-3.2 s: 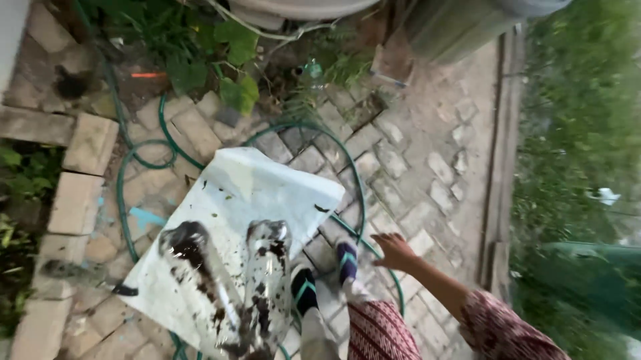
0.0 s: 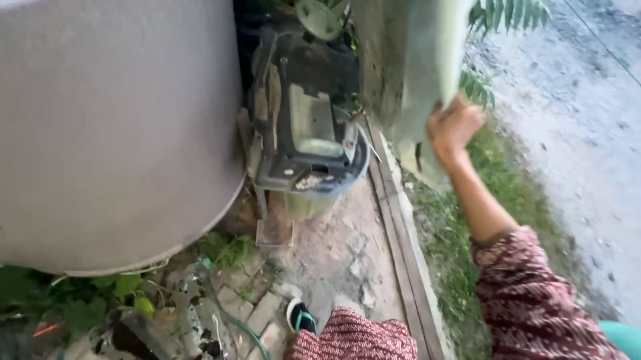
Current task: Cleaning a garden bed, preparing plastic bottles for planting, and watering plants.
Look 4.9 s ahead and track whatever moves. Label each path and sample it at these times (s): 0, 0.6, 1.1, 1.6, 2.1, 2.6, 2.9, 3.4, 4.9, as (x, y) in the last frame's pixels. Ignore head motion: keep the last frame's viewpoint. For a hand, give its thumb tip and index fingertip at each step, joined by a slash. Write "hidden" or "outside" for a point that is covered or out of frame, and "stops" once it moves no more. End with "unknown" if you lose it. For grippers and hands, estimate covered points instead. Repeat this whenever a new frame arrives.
white plastic sack: (421, 85) (318, 1) (317, 41) (321, 65) hidden hidden hidden hidden hidden
right hand: (440, 106)/(448, 105) (359, 65)/(350, 44) (340, 117)/(333, 101) (327, 117)/(325, 110) (245, 225)/(237, 213) (180, 273)/(169, 257) (73, 294)/(55, 287) outside outside

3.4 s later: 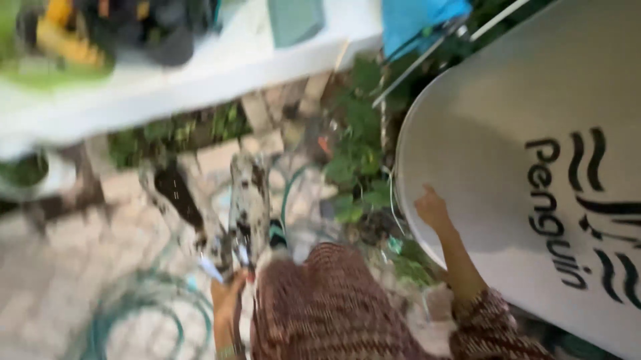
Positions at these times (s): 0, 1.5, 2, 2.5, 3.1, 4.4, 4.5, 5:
clear plastic bottle with green cap: (185, 210) hidden hidden (219, 155) (219, 168) (265, 129) (267, 131) (274, 138)
clear plastic bottle with red cap: (249, 208) hidden hidden (259, 174) (254, 187) (287, 147) (288, 150) (291, 156)
green garden hose: (287, 190) (287, 190) (287, 190) (287, 190) (287, 190) (303, 191) (304, 195) (309, 200)
right hand: (419, 198)/(425, 181) (449, 32)/(458, 43) (447, 46)/(447, 55) (361, 193)/(363, 195) (319, 195)/(320, 199) (299, 169)/(295, 169) (299, 170)/(294, 170) (300, 175)/(295, 176)

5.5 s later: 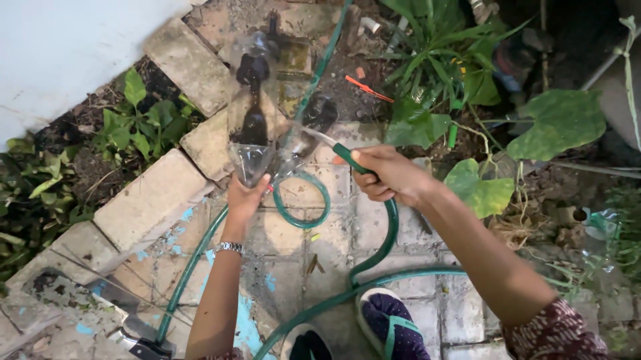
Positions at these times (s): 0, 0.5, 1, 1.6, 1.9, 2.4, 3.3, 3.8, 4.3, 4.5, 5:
clear plastic bottle with green cap: (253, 108) (275, 107) (284, 109) (344, 69) (345, 67) (326, 87) (359, 71) (333, 48) (338, 59) (325, 73) (365, 71)
green garden hose: (391, 212) (379, 219) (390, 209) (420, 200) (421, 201) (417, 204) (417, 198) (433, 207) (428, 201) (424, 196) (422, 191)
left hand: (269, 177)/(258, 171) (274, 180)/(265, 174) (274, 172)/(250, 168) (284, 124)/(290, 89) (306, 130)/(285, 93) (287, 146)/(285, 148) (291, 124)/(306, 91) (288, 136)/(275, 114) (287, 137)/(276, 124) (290, 121)/(267, 112) (290, 115)/(314, 88)
right hand: (354, 154)/(335, 165) (329, 160)/(320, 175) (348, 148)/(334, 159) (363, 141)/(363, 157) (370, 139)/(360, 148) (365, 144)/(346, 150) (392, 134)/(375, 137) (376, 145)/(349, 146) (379, 143)/(354, 145) (387, 136)/(366, 141) (395, 134)/(375, 138)

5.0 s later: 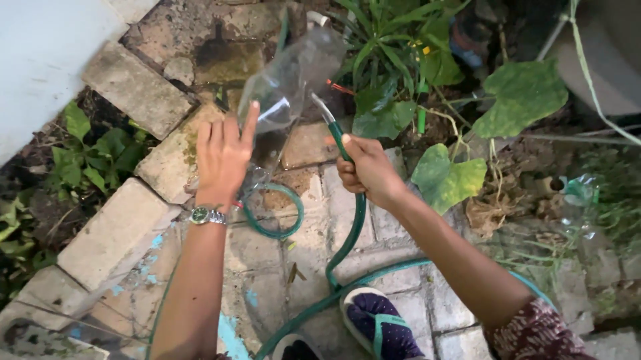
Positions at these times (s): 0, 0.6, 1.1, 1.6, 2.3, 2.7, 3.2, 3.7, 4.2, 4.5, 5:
clear plastic bottle with green cap: (290, 82) (259, 46) (168, 44) (170, 13) stops
clear plastic bottle with red cap: (265, 152) (265, 152) (265, 152) (265, 152) (274, 140) (289, 124) (304, 99) (287, 79) (277, 73) (295, 68) (274, 87)
green garden hose: (361, 205) (361, 202) (372, 200) (381, 203) (367, 234) (379, 233) (386, 226) (384, 231) (381, 240) (383, 236) (381, 227)
left hand: (235, 132)/(253, 101) (232, 132)/(207, 101) (165, 102)/(167, 103) (139, 91)/(114, 95) (273, 190)/(267, 194) (290, 173)/(270, 152) (251, 141)/(254, 107) (282, 156)/(266, 137) (285, 149)/(271, 132) (287, 142)/(267, 138) (259, 139)/(238, 132)
right hand: (346, 137)/(328, 143) (347, 135)/(330, 141) (361, 138)/(344, 141) (371, 140)/(352, 146) (322, 175)/(313, 191) (342, 173)/(328, 187) (367, 160)/(348, 173) (356, 165)/(332, 173) (343, 178)/(320, 188) (348, 170)/(325, 180) (362, 157)/(339, 164)

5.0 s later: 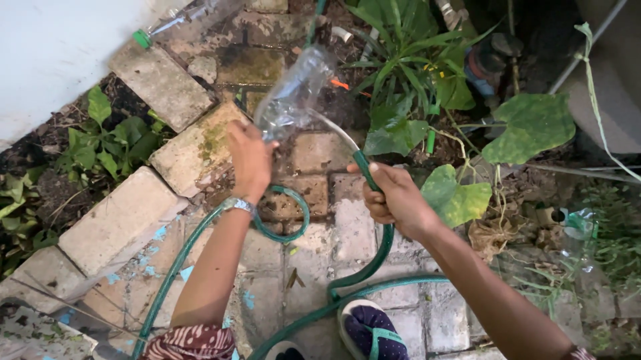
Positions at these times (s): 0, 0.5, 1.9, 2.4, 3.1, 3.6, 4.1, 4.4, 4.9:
clear plastic bottle with red cap: (295, 92) outside outside stops
green garden hose: (388, 235) (394, 234) (344, 239) (327, 259) (320, 269) (320, 266) (319, 276) (332, 272) (351, 289)
left hand: (273, 141)/(254, 132) (184, 44)/(188, 56) (337, 133)/(329, 137) (350, 196)/(364, 201) (369, 209)/(374, 224) (366, 204)/(369, 220) (362, 201)/(363, 220) (370, 208)/(371, 226) (383, 213)/(383, 230)
right hand: (374, 166)/(351, 171) (385, 168)/(363, 174) (339, 192)/(326, 187) (376, 142)/(363, 142) (393, 142)/(399, 144) (392, 151)/(392, 143) (407, 142)/(398, 141) (384, 146)/(394, 154) (386, 142)/(400, 155)

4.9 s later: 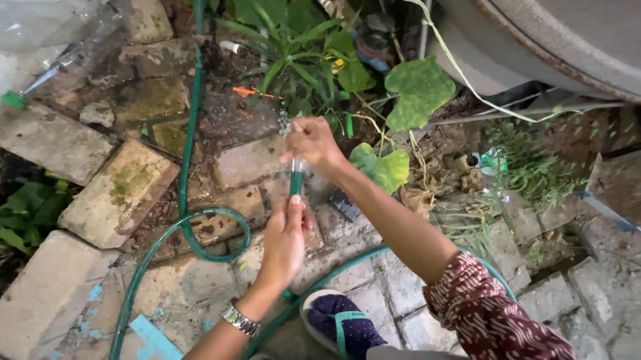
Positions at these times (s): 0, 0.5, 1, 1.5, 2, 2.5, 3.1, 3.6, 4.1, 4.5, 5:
green garden hose: (285, 275) (284, 275) (299, 281) (272, 231) (267, 304) (280, 290) (274, 295) (286, 233) (263, 278) (268, 302) (258, 260)
left hand: (295, 197)/(303, 212) (295, 195)/(304, 210) (317, 203)/(323, 218) (268, 158)/(283, 166) (191, 137)/(187, 134) (196, 138)/(200, 137) (219, 112)/(224, 116) (251, 190)/(275, 187) (255, 148)/(264, 130) (224, 118)/(236, 147) (178, 230)/(190, 221)
right hand: (289, 132)/(305, 139) (297, 127)/(292, 119) (264, 123)/(284, 136) (274, 143)/(260, 153) (239, 253)/(232, 265) (237, 238)/(232, 252) (238, 231)/(229, 243) (281, 159)/(261, 148) (249, 188)/(233, 205) (228, 226)/(215, 228) (233, 176)/(226, 181)

